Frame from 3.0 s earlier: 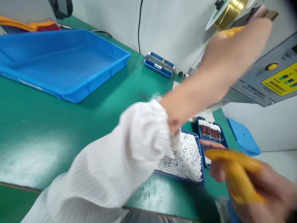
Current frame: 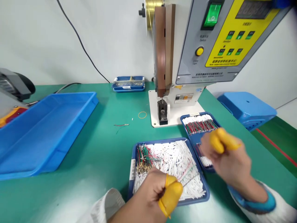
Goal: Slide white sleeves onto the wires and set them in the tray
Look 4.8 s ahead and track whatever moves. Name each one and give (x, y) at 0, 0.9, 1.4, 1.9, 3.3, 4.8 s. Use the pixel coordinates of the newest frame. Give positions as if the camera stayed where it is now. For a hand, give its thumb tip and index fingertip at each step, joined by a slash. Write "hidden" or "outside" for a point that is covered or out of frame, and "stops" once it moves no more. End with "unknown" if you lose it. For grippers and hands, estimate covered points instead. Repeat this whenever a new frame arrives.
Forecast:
red, green and black wire set: (187, 174) (155, 140) (161, 141) (155, 148) (178, 162) (177, 162)
left hand: (178, 185)/(164, 204) (155, 153)/(155, 171) (168, 155)/(171, 162) (171, 166)/(177, 179) (183, 178)/(187, 189) (182, 177)/(182, 193)
right hand: (213, 141)/(216, 164) (187, 155)/(177, 152) unknown

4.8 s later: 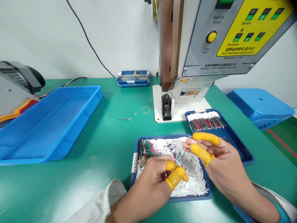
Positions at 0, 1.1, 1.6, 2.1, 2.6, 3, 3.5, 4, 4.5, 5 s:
red, green and black wire set: (180, 157) (185, 159) (184, 161) (186, 162) (185, 161) (183, 158) (185, 161) (180, 159) (177, 155) (182, 164)
white sleeve: (192, 142) (188, 167) (188, 168) (190, 171) (189, 170) (189, 170) (189, 170) (183, 167) (179, 165) (180, 167)
white sleeve: hidden (195, 145) (191, 148) (194, 146) (190, 148) (193, 144) (191, 148) (179, 164) stops
left hand: (184, 173)/(183, 188) (183, 176)/(184, 193) (184, 178)/(184, 195) (185, 180)/(176, 194) (186, 178)/(176, 193) (189, 187)/(181, 192) (186, 178)/(178, 192) (184, 176)/(181, 192) (184, 180)/(190, 183) (180, 177)/(171, 186)
right hand: (193, 148)/(197, 137) (197, 145)/(201, 137) (190, 152)/(192, 142) (196, 146)/(198, 138) (195, 148)/(196, 139) (194, 146)/(196, 138) (194, 149)/(197, 141) (185, 165)/(184, 166) (183, 171)/(184, 172) (181, 173)/(185, 179)

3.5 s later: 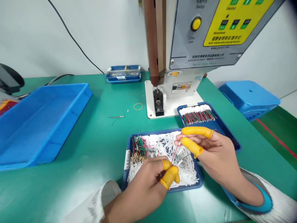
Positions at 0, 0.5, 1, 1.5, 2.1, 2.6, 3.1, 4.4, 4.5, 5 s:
red, green and black wire set: (176, 155) (170, 154) (167, 150) (172, 159) (178, 155) (179, 156) (217, 129) hidden hidden hidden
red, green and black wire set: hidden hidden hidden hidden hidden hidden hidden (145, 145) (150, 137) (170, 150)
white sleeve: (179, 163) (173, 161) (169, 160) (170, 161) (170, 163) (172, 164) (218, 138) hidden hidden hidden
white sleeve: (180, 142) (169, 158) (166, 158) (167, 160) (169, 162) (170, 163) (217, 138) hidden hidden hidden
left hand: (176, 171)/(169, 185) (174, 169)/(172, 185) (173, 174)/(179, 176) (170, 171)/(162, 179) (167, 172)/(169, 172) (168, 175)/(167, 185) (140, 148)/(131, 153) (143, 149)/(143, 150) (150, 150)/(148, 155) (173, 163)/(166, 162)
right hand: (183, 143)/(185, 135) (174, 159)/(173, 160) (172, 165)/(173, 166) (170, 168)/(174, 173) (171, 164)/(169, 163) (172, 163)/(173, 165) (219, 132)/(222, 132) (175, 159)/(167, 163) (176, 156)/(165, 159) (180, 139)/(184, 128)

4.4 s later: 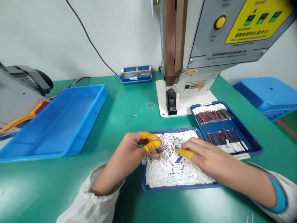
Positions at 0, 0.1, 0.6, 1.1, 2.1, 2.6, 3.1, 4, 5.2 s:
red, green and black wire set: (162, 141) (167, 134) (186, 146) (186, 148) (182, 147) (184, 152) (187, 157) (186, 153) (174, 127)
white sleeve: hidden hidden (198, 131) (196, 132) (189, 142) (186, 156) hidden hidden hidden
left hand: (161, 144)/(160, 145) (169, 145)/(165, 150) (191, 158)/(183, 158) (190, 159)/(183, 159) (186, 155)/(182, 157) (188, 159)/(183, 163) (194, 174)/(197, 189) (190, 164)/(192, 184) (177, 147)/(178, 157)
right hand: (191, 156)/(182, 160) (192, 152)/(182, 155) (197, 136)/(201, 125) (196, 137)/(200, 128) (188, 145)/(189, 137) (187, 149)/(188, 154) (189, 147)/(190, 155) (187, 149)/(190, 154) (191, 151)/(186, 153)

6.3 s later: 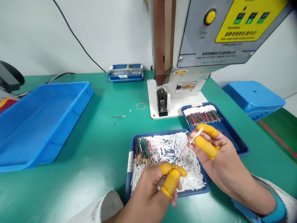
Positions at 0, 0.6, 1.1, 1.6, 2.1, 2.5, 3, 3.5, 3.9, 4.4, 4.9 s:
red, green and black wire set: (179, 154) (179, 153) (180, 155) (171, 149) hidden hidden hidden hidden hidden hidden hidden
white sleeve: (196, 135) (195, 134) (195, 136) (206, 146) hidden hidden hidden hidden hidden hidden hidden
left hand: (179, 181)/(180, 188) (176, 180)/(179, 190) (177, 177)/(181, 192) (170, 160)/(172, 171) unknown
right hand: (195, 138)/(199, 130) (194, 139)/(196, 130) (193, 140)/(195, 132) (190, 150)/(191, 144) unknown

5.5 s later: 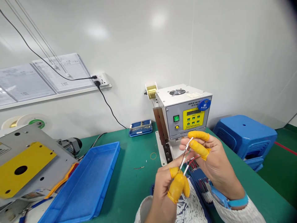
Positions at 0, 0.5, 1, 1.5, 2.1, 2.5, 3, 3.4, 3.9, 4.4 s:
red, green and black wire set: (185, 162) (185, 162) (187, 162) (185, 159) (178, 149) (177, 146) (177, 148) (179, 150) (170, 216) outside
white sleeve: (186, 170) (186, 170) (189, 171) (186, 166) (176, 158) (176, 155) (177, 158) (177, 160) outside outside
white sleeve: (189, 142) (190, 142) (191, 143) (185, 147) (175, 157) (175, 154) (175, 157) (175, 159) outside outside
left hand: (185, 175)/(193, 200) (184, 175)/(190, 199) (186, 179)/(190, 200) (183, 173)/(190, 188) (177, 165)/(185, 167) (177, 164)/(187, 169) (176, 168)/(186, 175) (174, 170)/(182, 181) outside outside
right hand: (188, 142)/(189, 136) (189, 142)/(190, 135) (191, 144)/(190, 137) (194, 142)/(183, 139) (175, 158)/(172, 156) (176, 155)/(178, 161) (174, 163)/(178, 165) (178, 166)/(178, 165) outside outside

